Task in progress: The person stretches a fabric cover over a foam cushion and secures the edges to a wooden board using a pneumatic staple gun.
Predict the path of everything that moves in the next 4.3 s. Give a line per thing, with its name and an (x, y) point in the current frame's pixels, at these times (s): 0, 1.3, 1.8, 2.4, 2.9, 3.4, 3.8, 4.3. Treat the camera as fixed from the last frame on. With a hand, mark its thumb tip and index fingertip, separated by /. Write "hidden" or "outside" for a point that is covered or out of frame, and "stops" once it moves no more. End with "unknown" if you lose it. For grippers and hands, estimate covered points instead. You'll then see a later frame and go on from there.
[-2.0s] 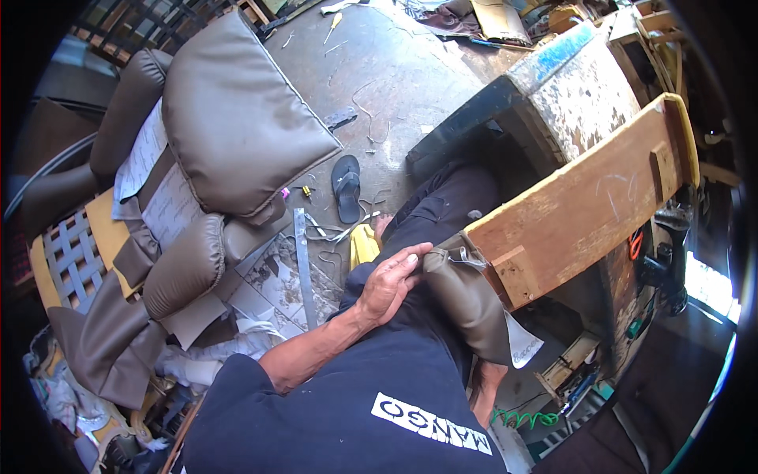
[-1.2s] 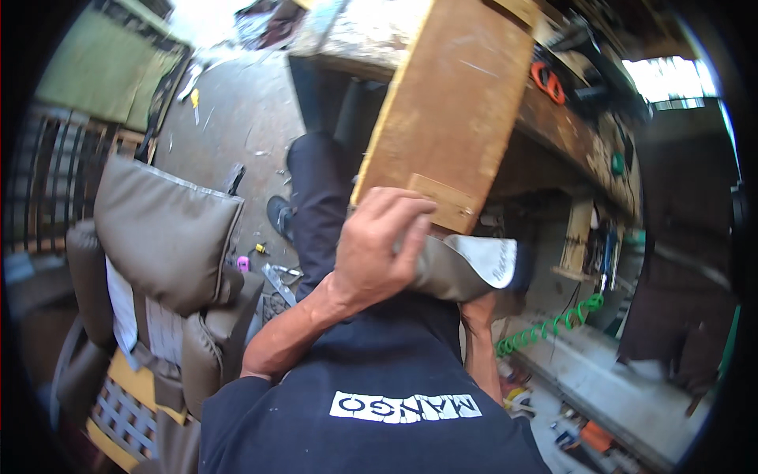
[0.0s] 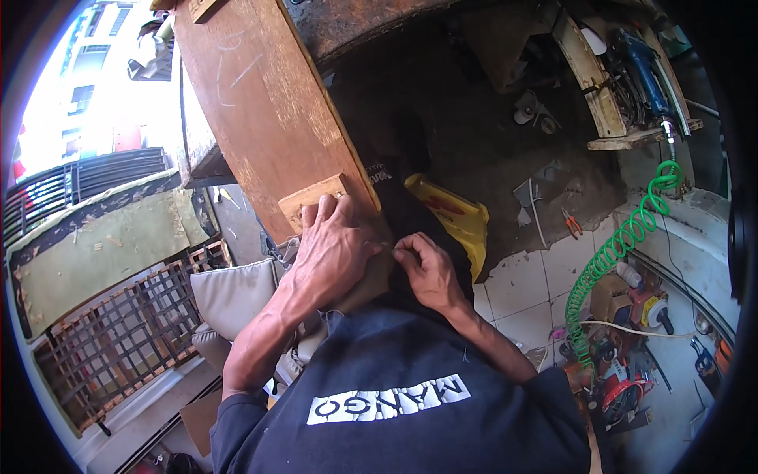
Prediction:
foam-padded wooden board: (270, 118) (268, 111) (273, 109) (188, 122) (262, 90) (260, 87) (258, 84) (264, 88)
brown faux-leather cover: (370, 275) (345, 263) (325, 249) (260, 293) (341, 257) (337, 258) (349, 255) (365, 246)
left hand: (375, 248)/(368, 235) (354, 272)/(354, 237) (356, 281)/(374, 257) (279, 330)/(259, 250) (348, 290)/(362, 203) (356, 225)/(362, 204) (355, 213)/(360, 202) (364, 187)/(360, 190)
right hand: (398, 252)/(399, 247) (361, 238)/(385, 221) (364, 236)/(388, 221) (318, 339)/(335, 200) (376, 267)/(389, 210) (381, 270)/(396, 212) (382, 267)/(397, 210) (381, 261)/(396, 209)

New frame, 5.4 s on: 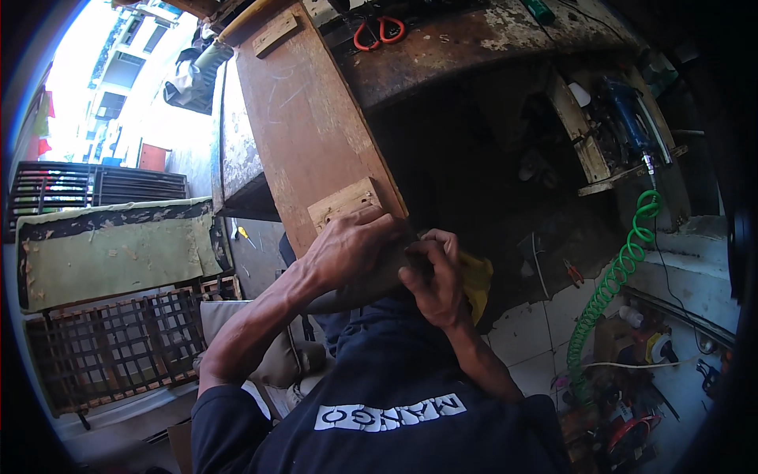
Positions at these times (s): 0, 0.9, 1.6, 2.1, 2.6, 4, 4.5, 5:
foam-padded wooden board: (314, 130) (320, 139) (326, 143) (328, 142) (331, 129) (307, 139) (314, 133) (319, 132)
brown faux-leather cover: (373, 278) (362, 269) (364, 272) (352, 276) (358, 271) (343, 277) (359, 280) (355, 282)
blue pneumatic staple gun: (629, 116) (629, 116) (629, 116) (618, 103) (630, 95) (565, 111) (589, 83) (547, 105)
left hand: (389, 240)/(399, 227) (407, 292)/(411, 261) (399, 287)/(406, 256) (389, 296)/(394, 265) (396, 288)/(399, 261) (372, 283)/(369, 257) (350, 270)/(342, 257) (354, 262)/(342, 254)
right hand: (393, 278)/(409, 249) (413, 248)/(420, 256) (425, 232)/(435, 226) (612, 130)/(630, 112) (637, 121)/(653, 117) (574, 135)/(584, 107) (590, 98)/(602, 85) (355, 264)/(363, 254)

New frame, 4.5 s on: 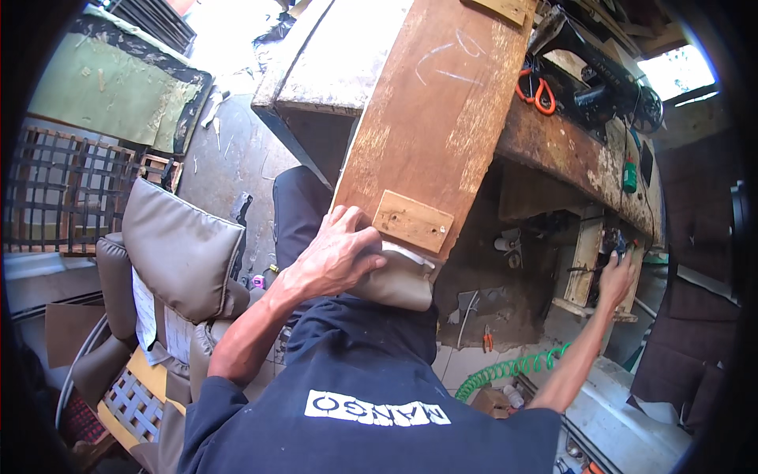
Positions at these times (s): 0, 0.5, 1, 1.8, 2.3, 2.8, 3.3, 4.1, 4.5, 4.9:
brown faux-leather cover: (381, 278) (373, 276) (375, 269) (371, 261) stops
blue pneumatic staple gun: (618, 246) (608, 263) (608, 263) (608, 263) (619, 261) (599, 263) (431, 292) (419, 296) (419, 292) (406, 290)
left hand: (378, 263)/(375, 246) (380, 255)/(372, 240) (382, 247)/(371, 239) (390, 290)/(402, 267) (392, 288)/(404, 264) (392, 289)/(404, 263) (395, 288)/(405, 262) (395, 285)/(401, 267) (375, 290)/(390, 267) (378, 280)/(389, 256)
right hand: (609, 251)/(620, 248) (385, 260)/(399, 256) (387, 249)/(403, 254) (436, 241)/(441, 236) (612, 278)/(629, 266) (578, 283)/(586, 277) (451, 310)/(442, 277) (448, 312)/(438, 281) (451, 307)/(445, 280) (442, 308)/(432, 280)

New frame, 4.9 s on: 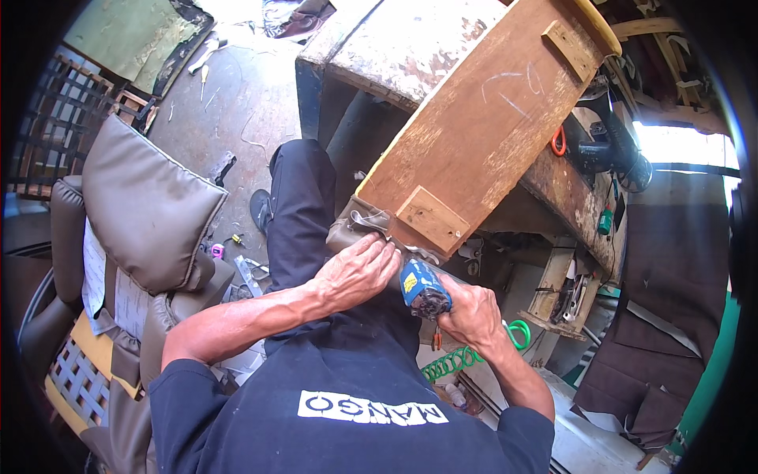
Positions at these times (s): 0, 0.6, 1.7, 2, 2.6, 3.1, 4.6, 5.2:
blue pneumatic staple gun: (426, 289) (425, 289) (418, 279) (410, 273) (409, 274) (411, 270) (395, 263) (391, 261)
left hand: (379, 273)/(394, 250) (370, 268)/(384, 245) (386, 228)/(389, 211) (389, 235)/(390, 216) (383, 249)/(373, 178) (381, 234)/(369, 186) (373, 221)/(360, 204) (374, 218)/(364, 210)
right hand: (441, 307)/(435, 280) (438, 307)/(433, 278) (434, 296)/(429, 274) (428, 291)/(426, 266) (427, 289)/(427, 270) (427, 286)/(425, 263) (418, 280)/(414, 253) (417, 277)/(412, 253)

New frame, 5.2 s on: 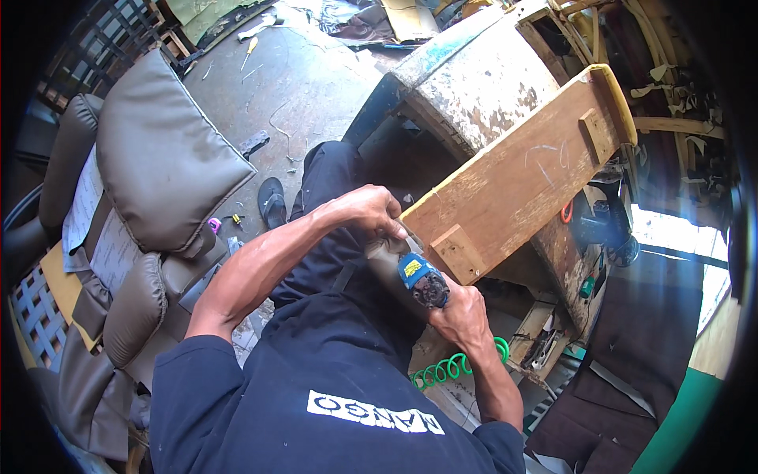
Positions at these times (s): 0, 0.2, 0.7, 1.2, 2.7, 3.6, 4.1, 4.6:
foam-padded wooden board: (521, 180) (522, 182) (525, 182) (522, 180) (515, 187) (503, 176) (525, 176) (529, 128)
brown faux-leather cover: (386, 261) (384, 263) (386, 259) (394, 256) (412, 281) (393, 278) (409, 288) (406, 207)
blue pneumatic staple gun: (423, 281) (421, 281) (416, 278) (412, 270) (564, 321) (554, 337) (551, 345) (551, 345)
left hand: (400, 238)/(389, 228) (401, 237)/(390, 227) (393, 209)/(393, 224) (372, 210)/(395, 232) (379, 208)/(394, 227) (405, 327)/(437, 296) (425, 329)/(452, 308) (288, 174)/(369, 142)
right hand: (430, 300)/(430, 277) (427, 298)/(425, 277) (426, 298)/(429, 276) (422, 294)/(422, 269) (550, 331)/(567, 323) (545, 321)/(555, 320) (499, 263)/(488, 235) (552, 199)/(538, 156)

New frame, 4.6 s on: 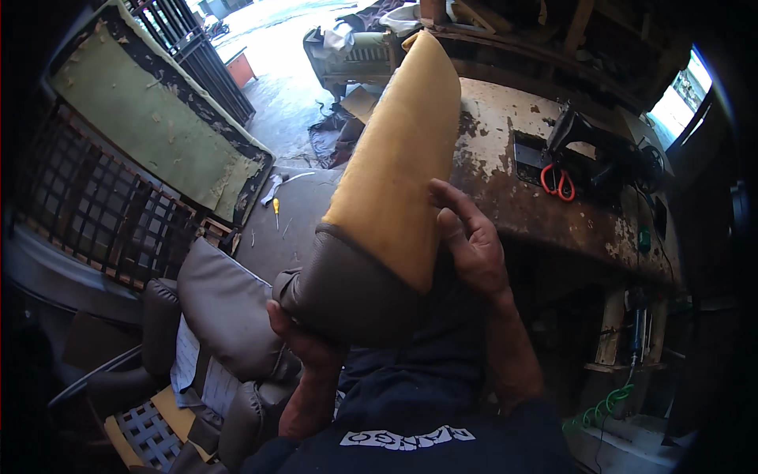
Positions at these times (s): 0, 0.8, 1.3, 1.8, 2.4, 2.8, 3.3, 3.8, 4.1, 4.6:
foam-padded wooden board: (393, 184) (413, 213) (427, 213) (429, 209) (429, 214) (427, 211) (425, 218) (419, 209) (424, 212) (417, 209)
brown faux-leather cover: (351, 294) (418, 318) (435, 320) (433, 311) (435, 312) (437, 308) (433, 309) (435, 311) (439, 309) (421, 304)
left hand: (259, 304)/(308, 267) (342, 312)/(374, 299) (381, 309)/(400, 304) (413, 295)/(380, 277) (426, 330)/(433, 306) (428, 332)/(433, 312) (420, 334)/(429, 314) (402, 333)/(413, 310) (400, 333)/(402, 311) (356, 249)/(376, 243)
right hand: (444, 220)/(445, 185) (469, 238)/(453, 238) (461, 293)/(492, 259) (458, 286)/(487, 261) (449, 331)/(446, 309) (447, 333)/(446, 314) (449, 332)/(434, 322) (440, 336)/(429, 319) (468, 332)/(484, 288) (538, 287)/(486, 260)

